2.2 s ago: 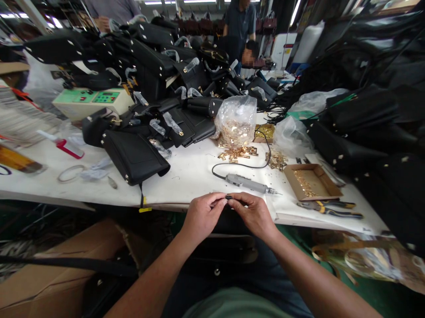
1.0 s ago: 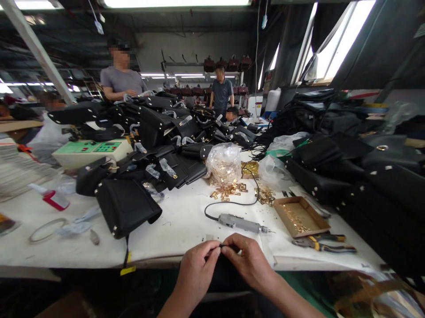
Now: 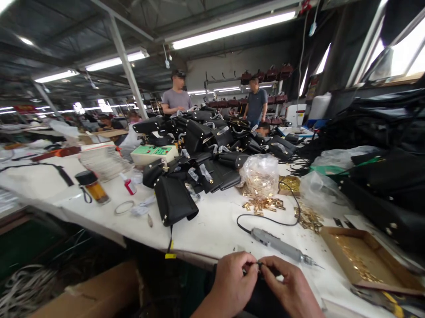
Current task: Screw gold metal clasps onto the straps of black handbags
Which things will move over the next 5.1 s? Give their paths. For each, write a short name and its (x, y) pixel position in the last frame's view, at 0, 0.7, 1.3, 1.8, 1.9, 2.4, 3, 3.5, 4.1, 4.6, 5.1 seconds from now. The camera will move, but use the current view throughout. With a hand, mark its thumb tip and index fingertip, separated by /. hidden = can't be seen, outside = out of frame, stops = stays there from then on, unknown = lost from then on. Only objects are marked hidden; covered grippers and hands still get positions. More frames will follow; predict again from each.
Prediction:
left hand: (254, 268)/(260, 271) (254, 259)/(257, 262) (256, 256)/(257, 260) (256, 256)/(258, 260) (255, 256)/(258, 260) (254, 268)/(261, 263) (252, 265)/(258, 262) stops
right hand: (261, 269)/(256, 270) (263, 274)/(258, 268) (263, 270)/(258, 257) (264, 270)/(257, 256) (264, 270)/(257, 257) (263, 269)/(258, 256) (262, 269)/(257, 252) (262, 268)/(256, 255) (261, 268)/(254, 260) stops

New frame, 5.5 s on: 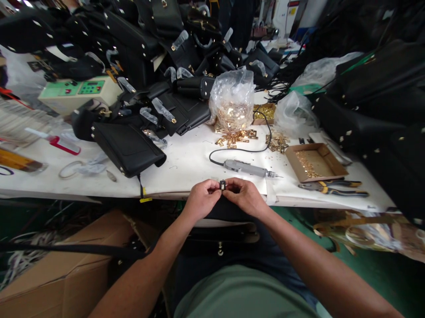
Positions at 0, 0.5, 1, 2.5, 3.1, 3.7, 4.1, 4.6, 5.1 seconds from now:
black handbag: (224, 219) (223, 219) (222, 219) (232, 227) (232, 219) stops
gold metal clasp: (222, 185) (222, 182) (223, 182) (232, 185) stops
left hand: (220, 192)/(222, 190) (221, 191)/(224, 191) (222, 188)/(224, 186) (229, 195)/(224, 203) (227, 192)/(226, 188) (227, 197)/(233, 194) (229, 204)/(233, 194) (230, 204)/(234, 193) (228, 203)/(232, 190)
right hand: (225, 192)/(221, 188) (223, 185)/(225, 191) (226, 185)/(226, 188) (230, 180)/(232, 183) (232, 178)/(230, 181) (232, 179)/(230, 181) (232, 180)/(230, 183) (234, 182)/(232, 181) (235, 186)/(233, 183)

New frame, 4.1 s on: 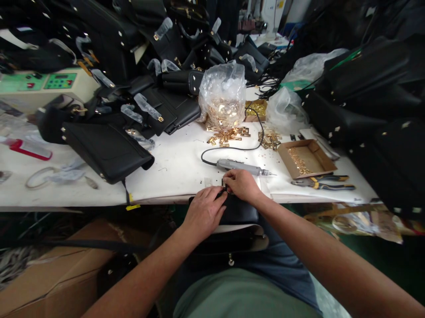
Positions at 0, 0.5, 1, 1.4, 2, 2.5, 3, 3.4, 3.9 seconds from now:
black handbag: (229, 224) (228, 224) (227, 223) (227, 222) (227, 223) (229, 223) (230, 212) (234, 208) hidden
left hand: (223, 207)/(228, 196) (225, 207)/(228, 195) (223, 205)/(226, 192) (223, 204)/(226, 192) (222, 198)/(226, 193) (220, 197)/(226, 192) (219, 198)/(225, 190) (218, 200)/(224, 191) unknown
right hand: (226, 181)/(224, 184) (229, 183)/(226, 182) (229, 187)/(227, 184) (231, 188)/(228, 182) (230, 188)/(227, 182) (227, 188)/(225, 182) (257, 158)/(255, 157) (267, 141)/(269, 142) (278, 127)/(273, 134)

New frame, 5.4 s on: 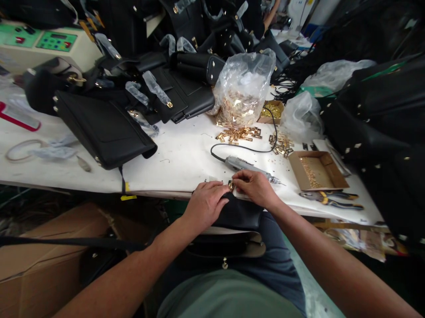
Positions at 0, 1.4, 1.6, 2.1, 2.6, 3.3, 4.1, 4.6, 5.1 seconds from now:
black handbag: (231, 227) (232, 224) (231, 223) (231, 221) (232, 220) (232, 221) (233, 223) (235, 218) (233, 222)
grey electric screwdriver: (247, 167) (247, 167) (247, 167) (247, 167) (247, 167) (247, 167) (247, 167) (243, 163) (283, 137)
right hand: (235, 182)/(232, 182) (234, 183)/(228, 182) (234, 184)/(232, 183) (234, 184)/(229, 183) (234, 189)/(230, 182) (234, 189)/(230, 182) (234, 189)/(230, 186) (244, 175)/(243, 165) (288, 135)/(277, 137)

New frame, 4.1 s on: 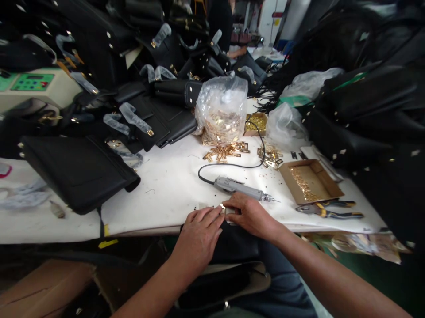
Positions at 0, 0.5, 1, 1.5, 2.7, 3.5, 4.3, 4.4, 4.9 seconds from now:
black handbag: (229, 259) (231, 250) (230, 256) (231, 257) (225, 266) stops
grey electric screwdriver: (240, 188) (232, 185) (267, 155) (276, 144) (254, 181) (253, 182) (258, 178) (257, 175) (247, 175)
left hand: (217, 228)/(226, 216) (215, 226)/(226, 214) (216, 228)/(226, 215) (217, 228)/(227, 214) (230, 232)/(229, 216) (225, 228)/(229, 216) (228, 233)/(228, 217) stops
right hand: (227, 216)/(222, 213) (236, 198)/(234, 188) (272, 154)/(262, 155) (262, 136)/(261, 148) (240, 178)/(241, 187) (236, 179)/(238, 188) (240, 174)/(242, 185) (236, 174)/(239, 185) (220, 180)/(226, 186)

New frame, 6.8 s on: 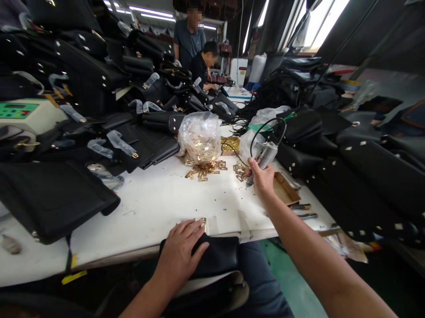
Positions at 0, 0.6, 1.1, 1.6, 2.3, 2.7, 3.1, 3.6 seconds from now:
black handbag: (211, 269) (211, 270) (206, 282) stops
grey electric screwdriver: (262, 163) (257, 164) (232, 194) (228, 198) stops
left hand: (203, 242)/(207, 229) (204, 243)/(207, 229) (212, 245)/(209, 230) (208, 240)/(209, 231) (207, 240)/(210, 230) (207, 240)/(210, 230) (208, 240)/(210, 231) (209, 244)/(209, 230)
right hand: (249, 159)/(252, 169) (246, 160)/(248, 170) (227, 186)/(226, 197) (221, 191)/(222, 202) (221, 192)/(221, 203) stops

